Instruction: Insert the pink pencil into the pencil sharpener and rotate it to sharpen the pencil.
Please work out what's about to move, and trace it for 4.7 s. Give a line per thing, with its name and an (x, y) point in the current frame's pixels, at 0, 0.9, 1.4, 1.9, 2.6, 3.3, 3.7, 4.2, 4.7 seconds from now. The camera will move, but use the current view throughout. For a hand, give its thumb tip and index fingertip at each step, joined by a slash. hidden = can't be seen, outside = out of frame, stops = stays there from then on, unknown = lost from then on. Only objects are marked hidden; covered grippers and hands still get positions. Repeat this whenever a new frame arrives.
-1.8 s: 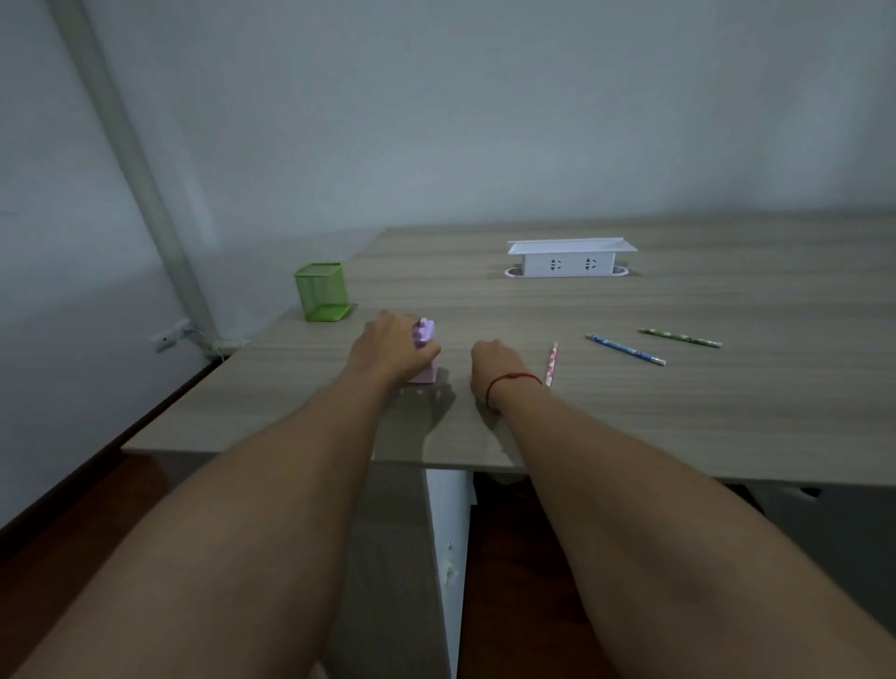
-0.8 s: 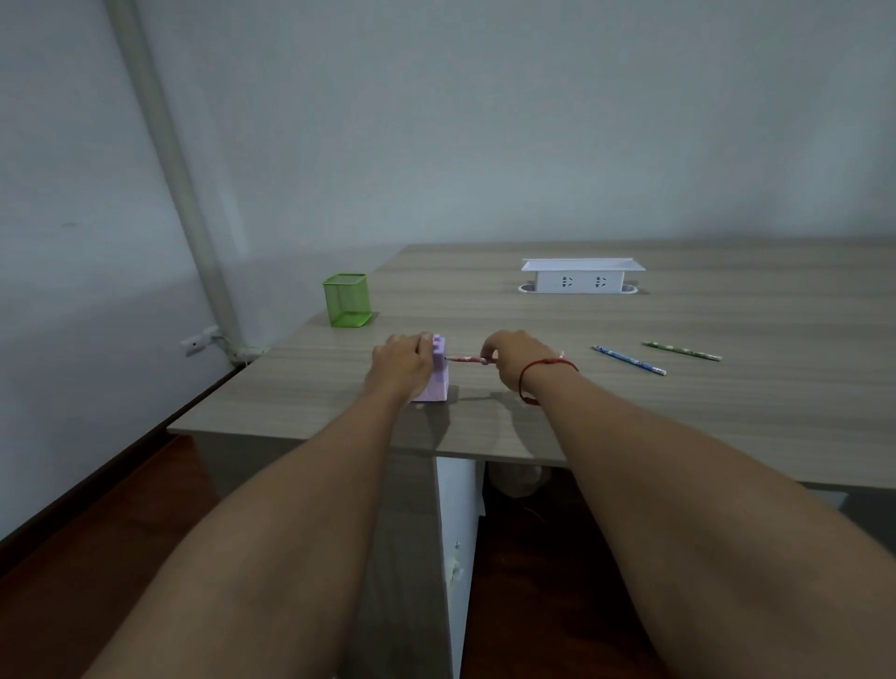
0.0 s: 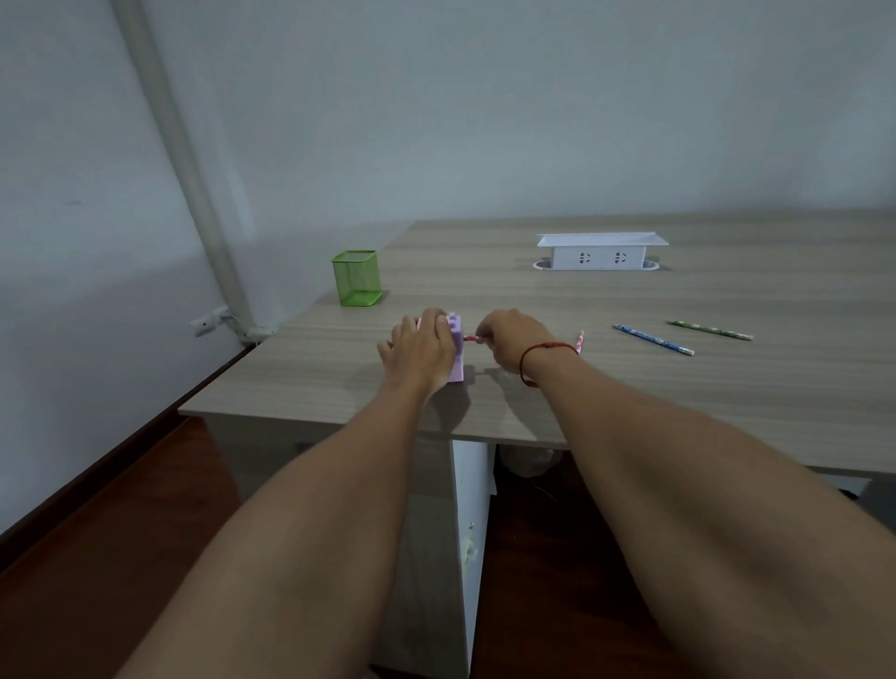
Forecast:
pink patterned pencil: (475, 339) (505, 331) stops
left hand: (436, 317)/(440, 319) (401, 367)/(408, 372) (404, 366)/(401, 368) (375, 317)/(392, 323) (390, 378)/(402, 374) (391, 323)/(393, 329) (385, 315)/(392, 318) (411, 351)/(399, 364) (408, 363)/(401, 371)
right hand: (489, 338)/(477, 340) (413, 366)/(420, 319) (414, 353)/(426, 324) (418, 348)/(425, 322) (414, 347)/(424, 322) (416, 346)/(426, 319) (414, 345)/(421, 314) (416, 347)/(425, 323) (414, 343)/(423, 321)

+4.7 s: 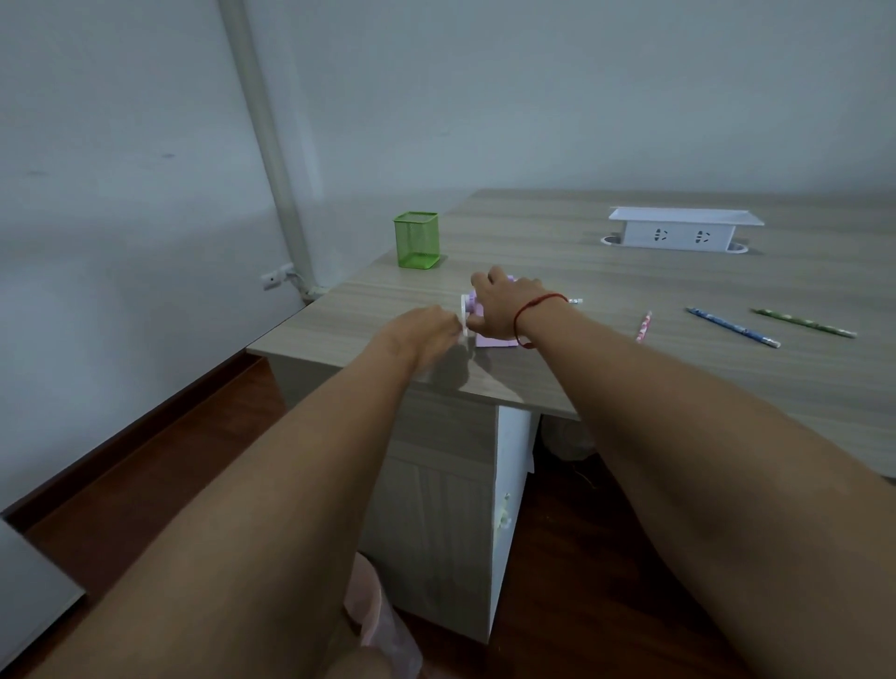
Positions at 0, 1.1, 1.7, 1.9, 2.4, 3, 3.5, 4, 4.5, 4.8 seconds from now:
left hand: (462, 324)/(454, 333) (452, 266)/(451, 271) (460, 315)/(450, 329) (448, 324)/(445, 340) (459, 326)/(451, 339) (443, 268)/(457, 272) (442, 292)/(445, 294) (445, 333)/(446, 334) (458, 317)/(450, 325) (448, 296)/(451, 301)

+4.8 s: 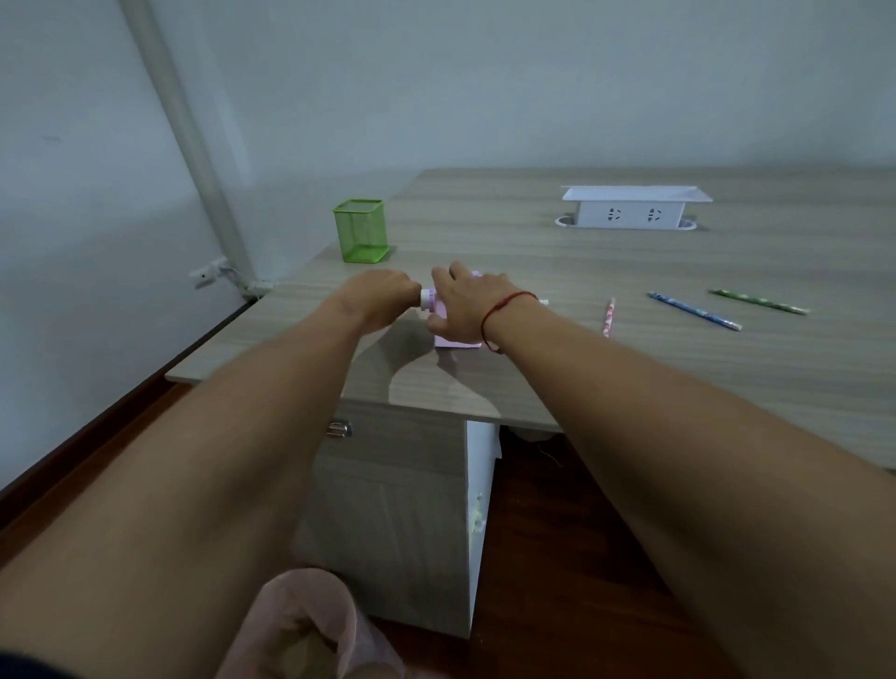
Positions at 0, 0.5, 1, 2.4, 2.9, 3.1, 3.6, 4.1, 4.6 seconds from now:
left hand: (401, 298)/(405, 302) (392, 277)/(402, 277) (416, 320)/(414, 319) (403, 286)/(399, 290) (417, 319)/(412, 315) (417, 317)/(409, 315) (416, 335)/(409, 343) (399, 281)/(400, 289) (394, 283)/(403, 284)

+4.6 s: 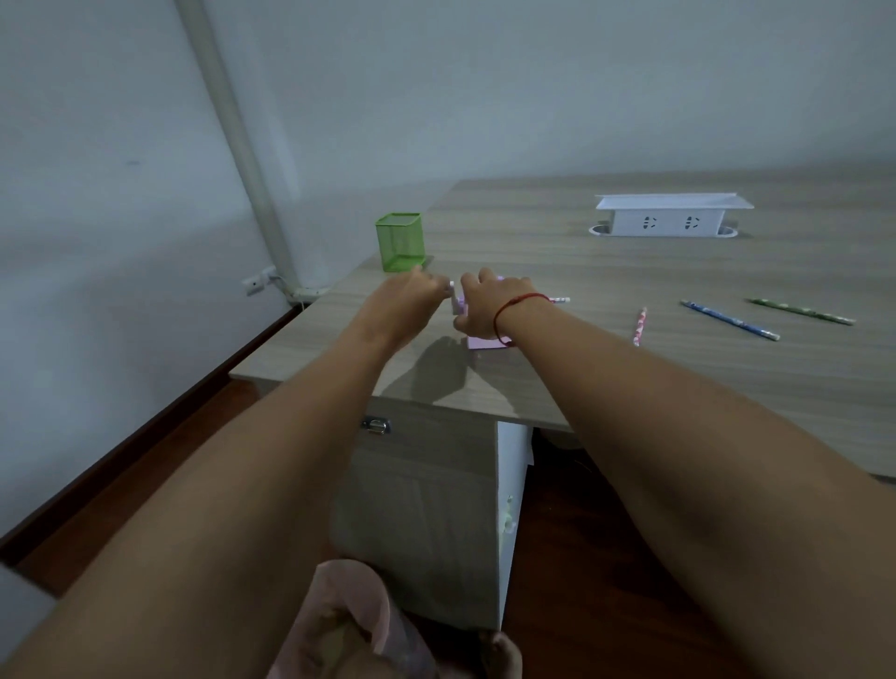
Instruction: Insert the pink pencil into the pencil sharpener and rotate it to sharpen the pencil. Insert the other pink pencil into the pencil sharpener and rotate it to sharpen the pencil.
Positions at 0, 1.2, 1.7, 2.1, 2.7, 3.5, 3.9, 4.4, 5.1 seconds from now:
pink patterned pencil: (557, 300) hidden hidden (520, 302) (600, 301) (621, 323) (615, 329) stops
pink patterned pencil: (640, 328) (640, 328) (640, 328) (640, 328) (640, 328) (641, 322) (641, 319) (570, 310) (550, 305)
lilac hand-crank pencil sharpener: (484, 315) (485, 315) (488, 314) (493, 314) (493, 316) (510, 314) stops
left hand: (430, 292)/(438, 293) (443, 326)/(439, 330) (466, 268)/(465, 290) (488, 282)/(487, 288) (481, 283)/(484, 285) (500, 280)/(501, 289) (499, 282)/(501, 289) (497, 282)/(499, 286) (499, 278)/(502, 282)
right hand: (458, 312)/(469, 282) (499, 335)/(494, 274) (527, 293)/(522, 294) (537, 293)/(529, 296) (618, 289)/(609, 293) (617, 316)/(625, 317) (672, 319)/(662, 313) (600, 300)/(581, 296) (568, 303)/(554, 305)

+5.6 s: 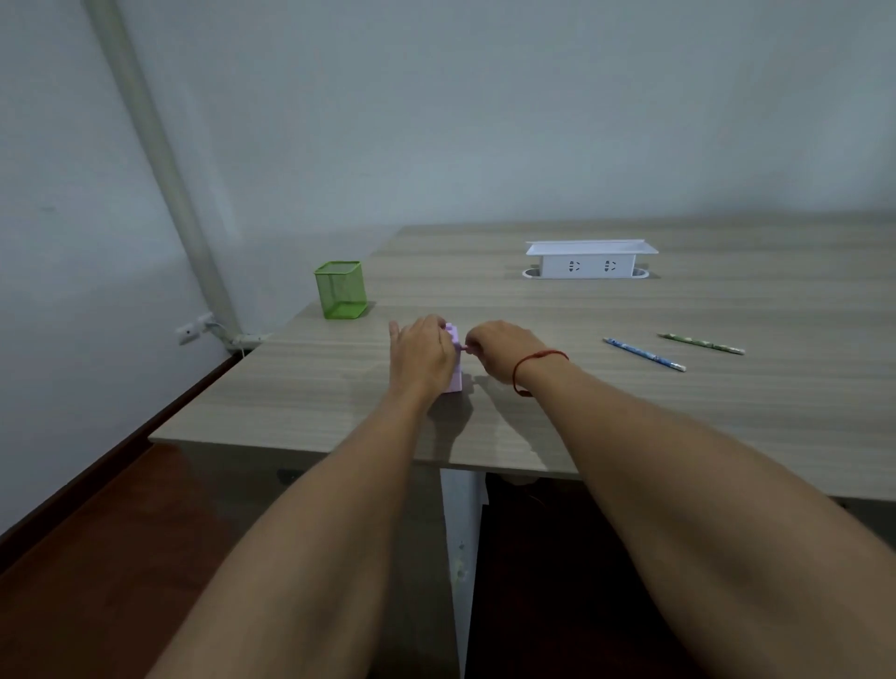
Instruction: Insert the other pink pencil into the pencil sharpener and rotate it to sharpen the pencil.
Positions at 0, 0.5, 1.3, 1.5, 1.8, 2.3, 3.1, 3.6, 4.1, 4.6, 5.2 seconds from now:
pink patterned pencil: (465, 347) (500, 343) stops
lilac hand-crank pencil sharpener: (449, 360) (430, 364) stops
left hand: (435, 326)/(442, 327) (394, 372)/(404, 373) (385, 321)/(390, 317) (383, 324)/(388, 323) (385, 365)/(391, 356) (397, 391)/(397, 391) (380, 323)/(385, 322) (385, 322)/(384, 322) (384, 360)/(387, 356) (395, 390)/(393, 390) (382, 350)/(386, 355)
right hand: (478, 343)/(476, 352) (443, 383)/(422, 327) (412, 356)/(421, 330) (409, 361)/(420, 329) stops

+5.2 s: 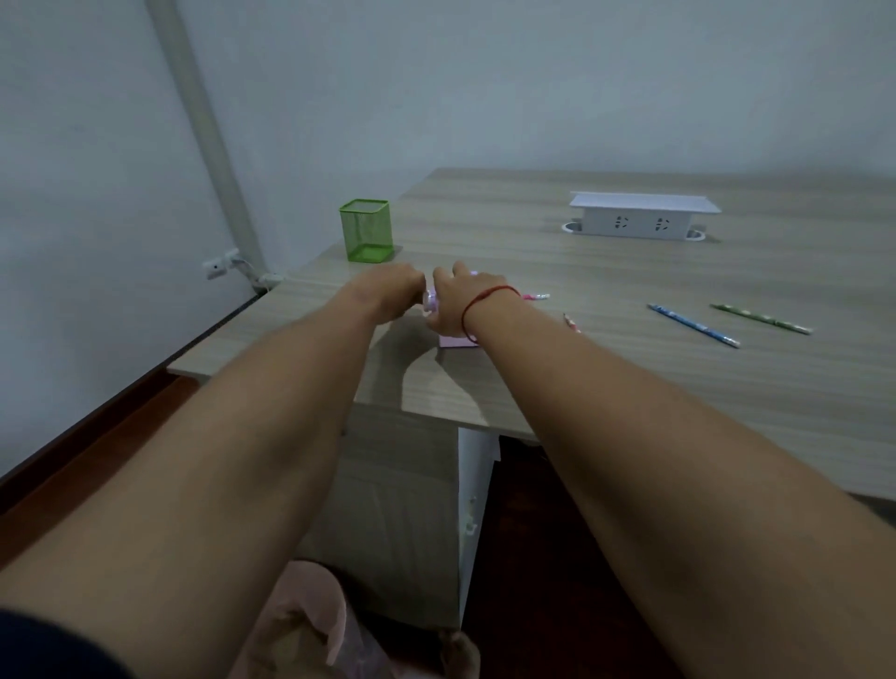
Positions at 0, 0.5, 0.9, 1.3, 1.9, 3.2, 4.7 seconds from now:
left hand: (406, 297)/(410, 303) (417, 277)/(409, 280) (421, 327)/(415, 328) (423, 335)/(416, 344) (420, 278)/(408, 286) (415, 341)/(413, 338) (417, 258)/(409, 262)

